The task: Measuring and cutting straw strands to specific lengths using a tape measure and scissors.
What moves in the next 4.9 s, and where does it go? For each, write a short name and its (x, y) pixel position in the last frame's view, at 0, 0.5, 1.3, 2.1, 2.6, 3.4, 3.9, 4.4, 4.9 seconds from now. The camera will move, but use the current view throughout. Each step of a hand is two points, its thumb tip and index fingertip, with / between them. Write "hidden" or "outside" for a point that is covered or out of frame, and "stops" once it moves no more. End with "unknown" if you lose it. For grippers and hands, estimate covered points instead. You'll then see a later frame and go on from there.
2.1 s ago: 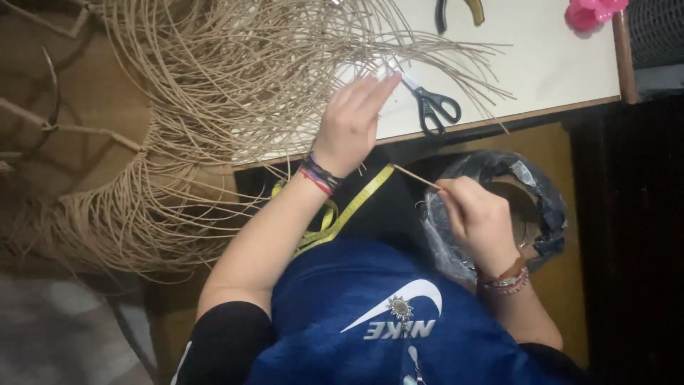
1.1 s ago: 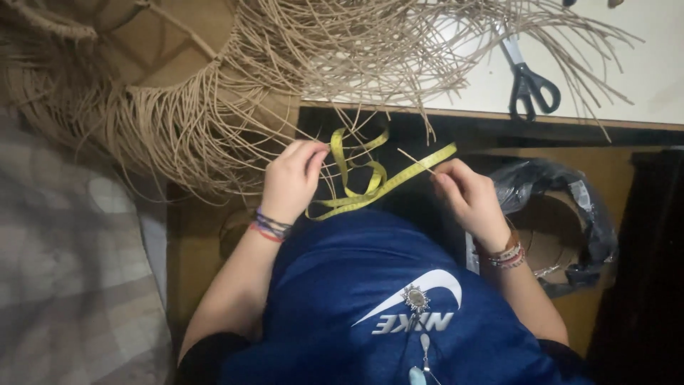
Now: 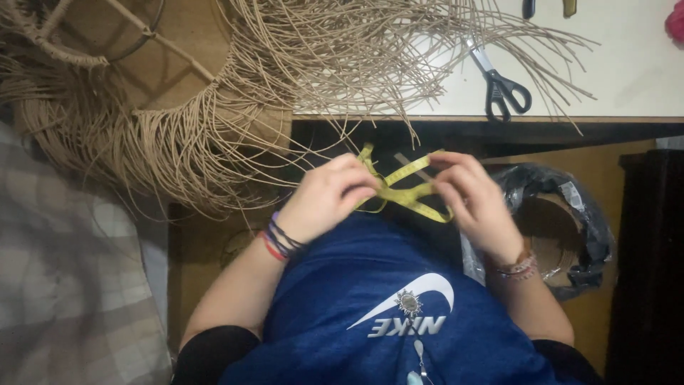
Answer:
yellow tape measure: (398, 190) (393, 188) (395, 185) (386, 183) (399, 189) (416, 208) (396, 197) (405, 207) (378, 190)
small bunch of straw strands: (415, 169) (391, 186) (396, 175) (401, 201) (407, 183) (422, 195) (405, 190) (410, 197) (394, 184)
left hand: (377, 190)/(379, 189) (383, 188)/(383, 171) (365, 164)/(365, 155) (335, 159)/(321, 130) (365, 183)/(363, 184) (419, 200)/(416, 199) (321, 187)/(318, 191) (408, 197)/(402, 199) (318, 183)/(315, 184)
right hand: (437, 182)/(436, 190) (408, 202)/(407, 211) (420, 193)/(409, 168) (436, 200)/(431, 203) (457, 188)/(450, 184) (423, 207)/(420, 202) (487, 203)/(487, 206) (413, 199)/(414, 200) (464, 194)/(462, 196)

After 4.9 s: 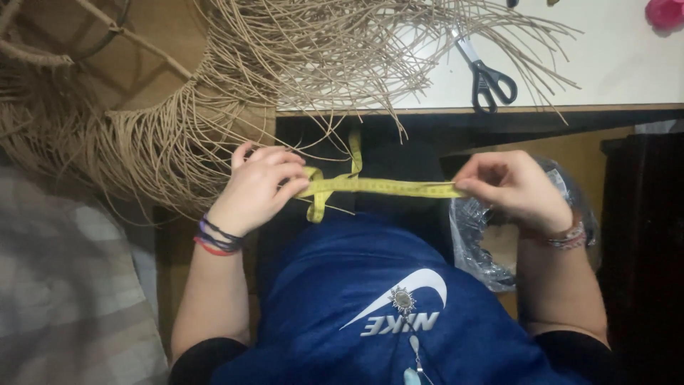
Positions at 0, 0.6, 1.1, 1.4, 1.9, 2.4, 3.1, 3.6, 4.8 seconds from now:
black-handled scissors: (479, 68) (479, 68) (479, 68) (479, 68) (479, 68) (479, 68) (479, 68) (479, 68) (450, 203)
yellow tape measure: (369, 186) (381, 193) (371, 194) (399, 205) (373, 197) (369, 195) (361, 196) (339, 168) (353, 149)
small bunch of straw strands: (385, 180) (394, 184) (390, 191) (406, 197) (388, 191) (382, 189) (381, 197) (385, 189) (395, 150)
left hand: (308, 181)/(304, 182) (349, 185)/(343, 190) (346, 186)/(344, 164) (401, 197)/(399, 196) (344, 191)/(340, 193) (332, 188)/(328, 192) (341, 190)/(338, 190) (383, 189)/(379, 191) (377, 156)/(389, 169)
right hand: (456, 188)/(454, 190) (446, 188)/(444, 190) (432, 195)/(429, 196) (411, 199)/(409, 198) (433, 192)/(427, 192) (432, 189)/(428, 189) (415, 192)/(413, 192) (388, 191)/(389, 190) (463, 255)/(445, 219)

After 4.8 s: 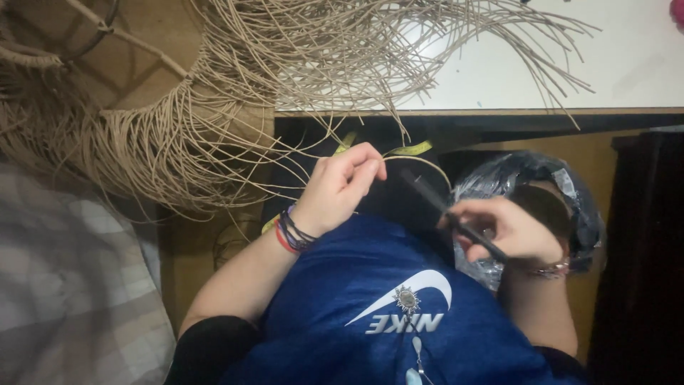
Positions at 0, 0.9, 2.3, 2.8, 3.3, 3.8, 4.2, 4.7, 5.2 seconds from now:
black-handled scissors: (449, 214) (401, 190) (431, 64) stops
small bunch of straw strands: (393, 157) (388, 177) (380, 186) (384, 176) (362, 152) (428, 192) (401, 164) (427, 184) (377, 151)
left hand: (374, 163)/(387, 177) (385, 183)/(383, 204) (392, 154)/(392, 149) (399, 157)/(396, 154) (269, 97)/(281, 107) (425, 202)/(412, 195) (321, 174)/(337, 167) (423, 202)/(442, 143) (275, 157)/(278, 156)
right hand: (461, 264)/(445, 226) (391, 232)/(393, 208) (395, 173)/(380, 171) (397, 169)/(383, 177) (448, 187)/(440, 201) (423, 197)/(429, 204) (467, 177)/(461, 175) (418, 188)/(420, 189) (477, 167)/(478, 170)

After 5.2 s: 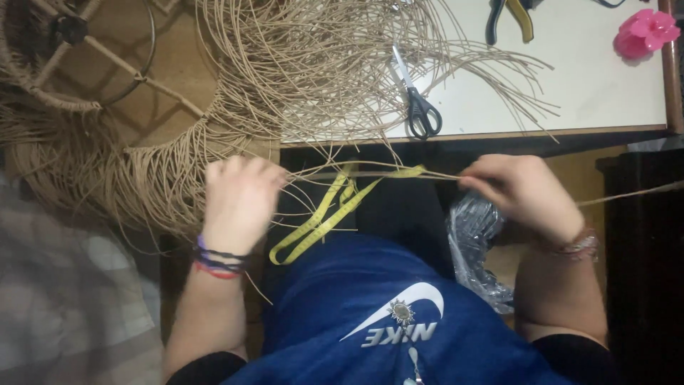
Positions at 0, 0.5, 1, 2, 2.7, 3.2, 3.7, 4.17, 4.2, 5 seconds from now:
black-handled scissors: (414, 94) (414, 94) (414, 94) (414, 94) (443, 119) (405, 195) (403, 191) (413, 85) (411, 84) (407, 86)
small bunch of straw strands: (372, 171) (397, 190) (397, 200) (402, 187) (361, 162) (381, 190) (384, 194) (371, 189) (372, 189) (371, 159)
left hand: (281, 180)/(283, 180) (350, 198)/(354, 201) (403, 221)/(396, 178) (399, 194)/(390, 198) (345, 170)/(350, 187) (374, 194)/(375, 202) (378, 202)/(380, 225) (366, 198)/(369, 217) (366, 200)/(368, 219) (368, 150)/(393, 150)
right hand: (461, 180)/(463, 183) (439, 184)/(442, 190) (395, 202)/(398, 200) (403, 189)/(407, 188) (443, 159)/(448, 126) (404, 251)/(395, 219) (399, 233)/(401, 223) (425, 112)/(431, 93) (424, 110)/(429, 95) (381, 178)/(370, 187)

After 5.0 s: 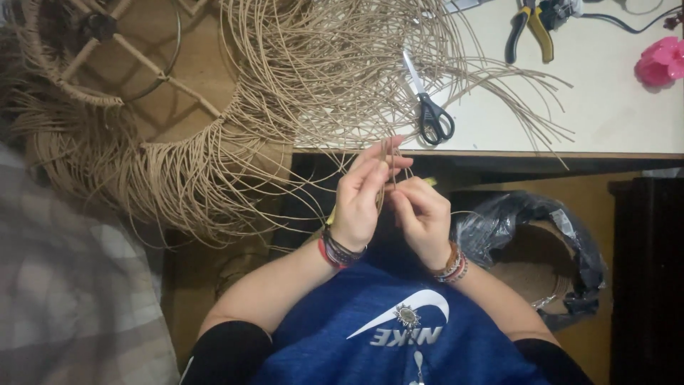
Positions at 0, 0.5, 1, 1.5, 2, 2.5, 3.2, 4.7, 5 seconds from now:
small bunch of straw strands: (387, 171) (392, 161) (365, 179) (418, 220) (388, 180) (418, 206) (411, 201) (411, 202) (400, 176)
left hand: (385, 163)/(410, 164) (390, 163)/(412, 172) (269, 128)/(284, 130) (428, 246)/(425, 174) (270, 186)/(277, 179) (398, 213)/(405, 213) (415, 215)/(409, 203) (411, 217)/(404, 212) (389, 182)/(387, 200)
right hand: (395, 191)/(384, 198) (391, 194)/(389, 217) (448, 210)/(439, 221) (424, 225)/(433, 229) (499, 199)/(496, 198) (427, 206)/(428, 211) (412, 207)/(416, 211) (413, 205)/(415, 202) (443, 121)/(448, 110)

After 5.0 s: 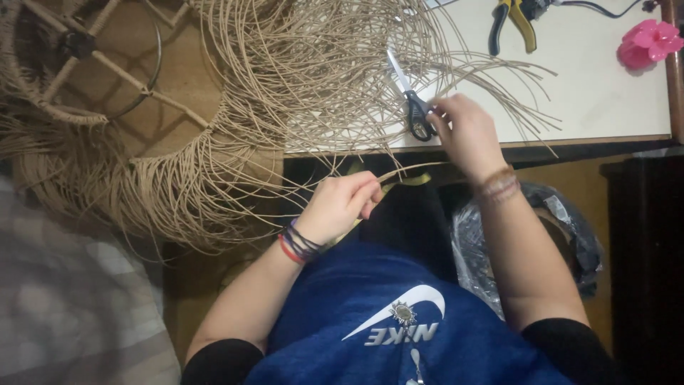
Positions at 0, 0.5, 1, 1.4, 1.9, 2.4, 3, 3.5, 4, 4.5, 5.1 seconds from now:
black-handled scissors: (411, 98) (439, 111) (405, 203) (402, 210) (419, 95) (406, 99) stops
small bunch of straw strands: (388, 175) (364, 171) (382, 193) (387, 210) (380, 192) (377, 182) (379, 165) (385, 159) (331, 181) (411, 211) (389, 205)
left hand: (377, 182)/(376, 200) (354, 180)/(361, 200) (374, 195)/(375, 216) (386, 216)/(382, 236) (373, 202)/(378, 217) (363, 188)/(373, 202) (377, 160)/(396, 161) (389, 164)/(402, 165) (227, 126)/(220, 101) (409, 222)/(411, 191) (342, 224)/(328, 160)
right hand: (428, 117)/(433, 106) (449, 145)/(455, 113) (411, 255)/(400, 224) (402, 256)/(393, 234) (424, 131)/(436, 101) (402, 182)/(396, 199) (383, 182)/(377, 192) (387, 184)/(379, 161) (441, 201)/(437, 217) (410, 215)/(404, 216) (441, 208)/(453, 214)

